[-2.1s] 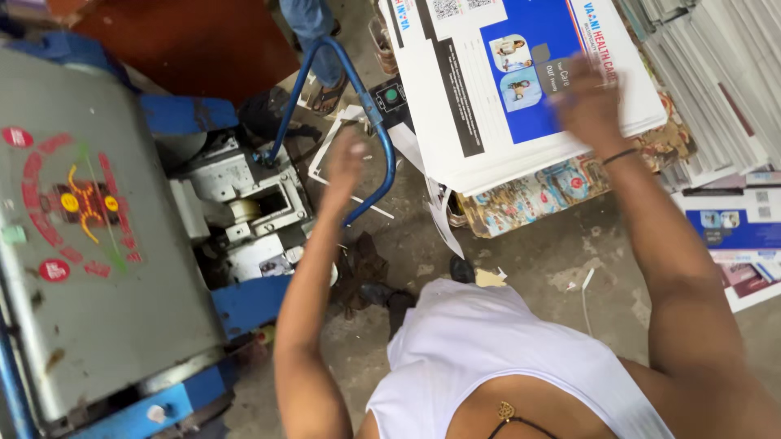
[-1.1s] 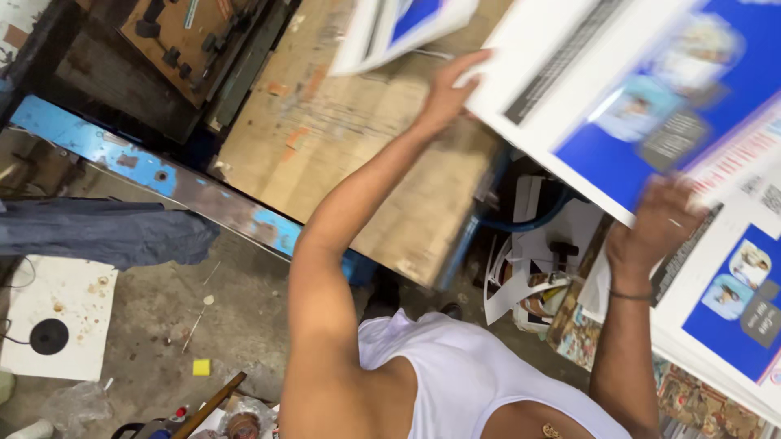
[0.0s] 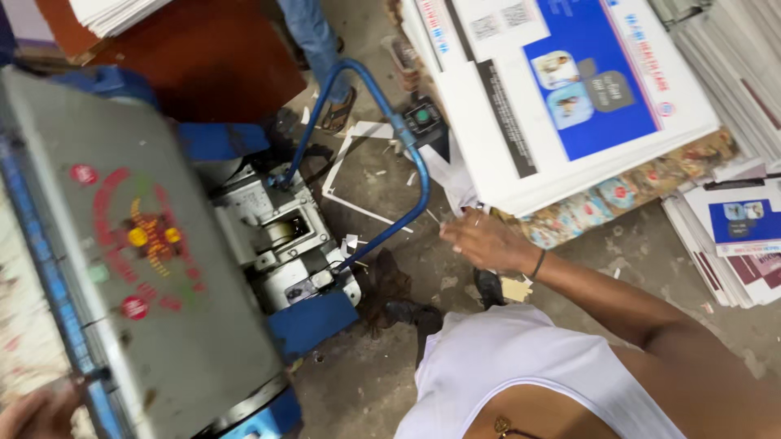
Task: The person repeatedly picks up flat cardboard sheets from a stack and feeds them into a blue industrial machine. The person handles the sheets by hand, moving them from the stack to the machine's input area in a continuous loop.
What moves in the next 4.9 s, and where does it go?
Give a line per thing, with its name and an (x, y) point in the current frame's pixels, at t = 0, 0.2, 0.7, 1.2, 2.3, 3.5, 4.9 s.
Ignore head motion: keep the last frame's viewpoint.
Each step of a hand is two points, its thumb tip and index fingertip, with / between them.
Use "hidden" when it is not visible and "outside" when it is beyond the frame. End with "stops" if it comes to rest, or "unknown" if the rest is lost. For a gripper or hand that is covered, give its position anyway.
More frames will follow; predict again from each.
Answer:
printed cardboard sheet: (555, 73) (555, 73) (547, 65) (436, 76) hidden (182, 348) hidden
printed cardboard sheet: hidden hidden hidden (589, 163) (589, 163) (548, 87) hidden
right hand: (465, 237)/(453, 222) (577, 141)/(589, 107) (531, 200)/(539, 160) (510, 183)/(510, 141) (418, 280)/(411, 277) (565, 163)/(584, 131) (458, 269)/(443, 265)

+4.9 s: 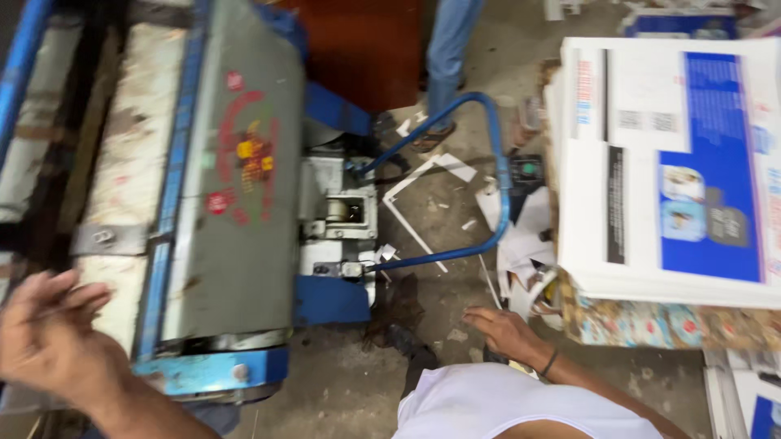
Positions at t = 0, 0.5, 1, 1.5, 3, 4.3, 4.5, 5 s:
printed cardboard sheet: (677, 159) (677, 159) (659, 153) (372, 149) hidden hidden hidden hidden
printed cardboard sheet: hidden hidden (670, 183) (670, 183) (744, 172) (296, 168) stops
left hand: (75, 297)/(71, 274) (558, 230)/(545, 207) (645, 198)/(652, 147) (295, 235)/(291, 224) (593, 209)/(576, 182) (249, 246)/(240, 245) (217, 263)/(210, 262) (277, 238)/(286, 225)
right hand: (489, 322)/(476, 312) (747, 266)/outside (675, 267)/(704, 243) (449, 223)/(424, 206) (700, 247)/(741, 218) (416, 229)/(408, 217) (466, 234)/(466, 229) (562, 300)/(547, 290)

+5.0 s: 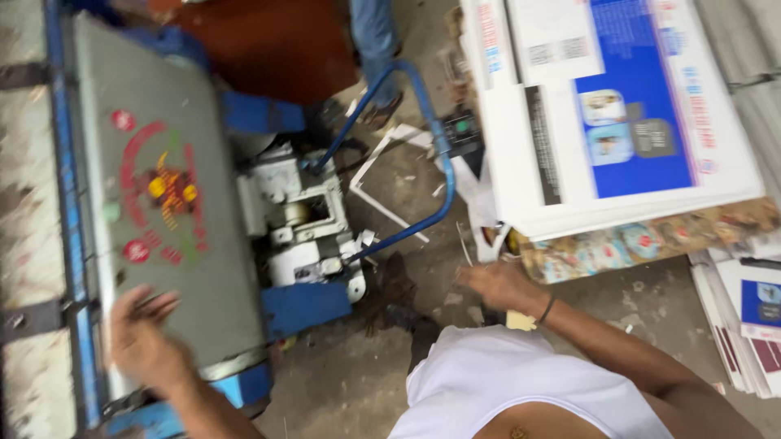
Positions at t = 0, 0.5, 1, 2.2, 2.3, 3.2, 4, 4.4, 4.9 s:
printed cardboard sheet: (610, 91) (599, 89) (555, 81) hidden hidden hidden hidden hidden hidden
printed cardboard sheet: hidden hidden (572, 106) (572, 106) (572, 106) (575, 95) (259, 171) (193, 196) (193, 196)
left hand: (130, 311)/(138, 293) (516, 168)/(489, 147) (468, 179)/(457, 133) outside (3, 409)/outside (577, 158)/(557, 113) (219, 276)/(213, 272) (146, 315)/(145, 311) (260, 260)/(262, 243)
right hand: (485, 277)/(470, 270) (624, 175)/(661, 137) (582, 205)/(600, 177) (440, 270)/(422, 267) (455, 290)/(431, 284) (601, 216)/(621, 179) (339, 224)/(317, 213) (409, 234)/(399, 234) (529, 259)/(531, 253)

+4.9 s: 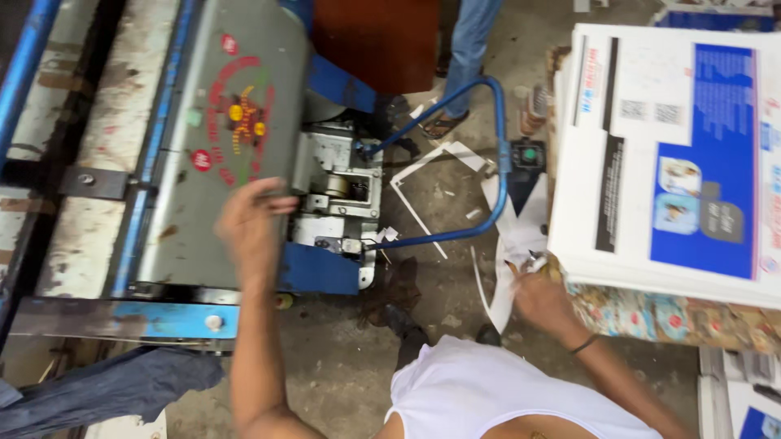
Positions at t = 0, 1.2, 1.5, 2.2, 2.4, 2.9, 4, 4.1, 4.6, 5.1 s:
printed cardboard sheet: (677, 159) (445, 99) (309, 124) hidden hidden hidden hidden hidden hidden hidden
printed cardboard sheet: hidden (664, 164) (664, 164) (664, 164) (664, 164) (693, 146) (322, 122) (322, 126) hidden hidden
left hand: (267, 204)/(273, 190) (342, 186)/(343, 169) (252, 210)/(248, 203) (61, 257)/(61, 249) (191, 218)/(191, 201) (564, 214)/(552, 187) (255, 207)/(250, 204) (245, 211)/(240, 210) (98, 250)/(92, 235) (511, 201)/(520, 179)
right hand: (524, 291)/(527, 285) (504, 206)/(502, 178) (382, 194)/(362, 177) (606, 204)/(601, 192) (745, 208)/(759, 201) (683, 240)/(722, 214) (386, 194)/(369, 179) (383, 197)/(376, 185) (491, 246)/(477, 235) (739, 212)/(760, 201)

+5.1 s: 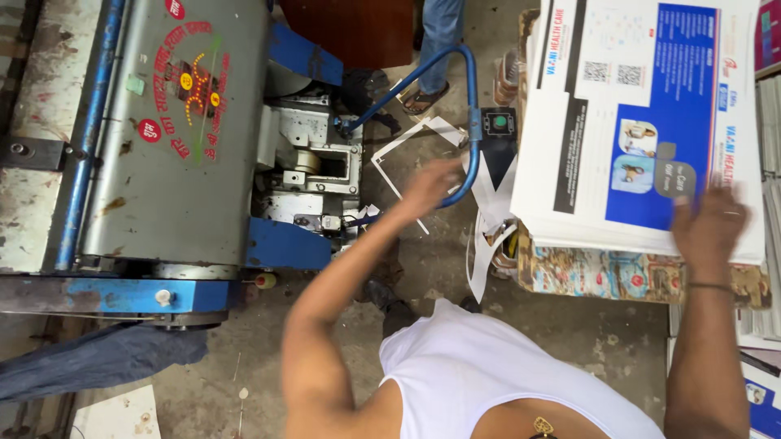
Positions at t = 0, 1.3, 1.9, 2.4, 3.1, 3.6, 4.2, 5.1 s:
printed cardboard sheet: (641, 122) (301, 98) hidden hidden hidden hidden hidden hidden
printed cardboard sheet: hidden (636, 138) (636, 138) (636, 138) (639, 94) (373, 79) (231, 91) hidden
printed cardboard sheet: hidden hidden hidden hidden (549, 107) (549, 107) (549, 107) (725, 120)
left hand: (444, 182)/(454, 160) (214, 187)/(211, 181) (59, 189)/(59, 182) (416, 163)/(427, 141) (560, 142)/(571, 86) (267, 165)/(263, 153) (153, 186)/(151, 182) (536, 169)/(527, 142)
right hand: (667, 201)/(689, 190) (342, 171)/(323, 153) (442, 219)/(441, 213) (647, 209)/(660, 191) (585, 227)/(619, 205) (423, 173)/(401, 150) (418, 172)/(420, 169) (648, 215)/(685, 180)

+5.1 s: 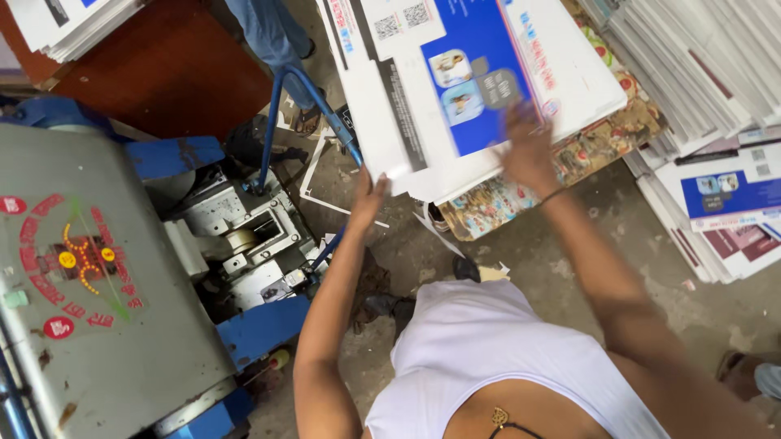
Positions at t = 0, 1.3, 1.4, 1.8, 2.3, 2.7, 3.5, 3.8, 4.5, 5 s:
printed cardboard sheet: (470, 67) outside outside hidden hidden hidden hidden hidden hidden hidden
printed cardboard sheet: hidden (481, 72) (481, 72) (481, 72) (481, 72) (462, 49) (155, 215) (74, 264) hidden hidden
printed cardboard sheet: hidden hidden hidden hidden hidden (492, 71) (492, 71) (492, 71) (492, 71) (479, 41)
left hand: (382, 177)/(362, 156) (132, 352)/(125, 353) (121, 362)/(116, 362) outside (372, 228)/(353, 207) (407, 164)/(381, 147) (165, 324)/(158, 317) (132, 351)/(124, 350) (259, 298)/(260, 288) (433, 158)/(409, 140)
right hand: (501, 155)/(508, 108) (225, 282)/(209, 275) (234, 275)/(225, 269) (372, 283)/(362, 277) (561, 128)/(580, 95) (478, 209)/(477, 173) (262, 250)/(233, 248) (227, 276)/(213, 269) (441, 231)/(425, 223) (475, 185)/(473, 144)

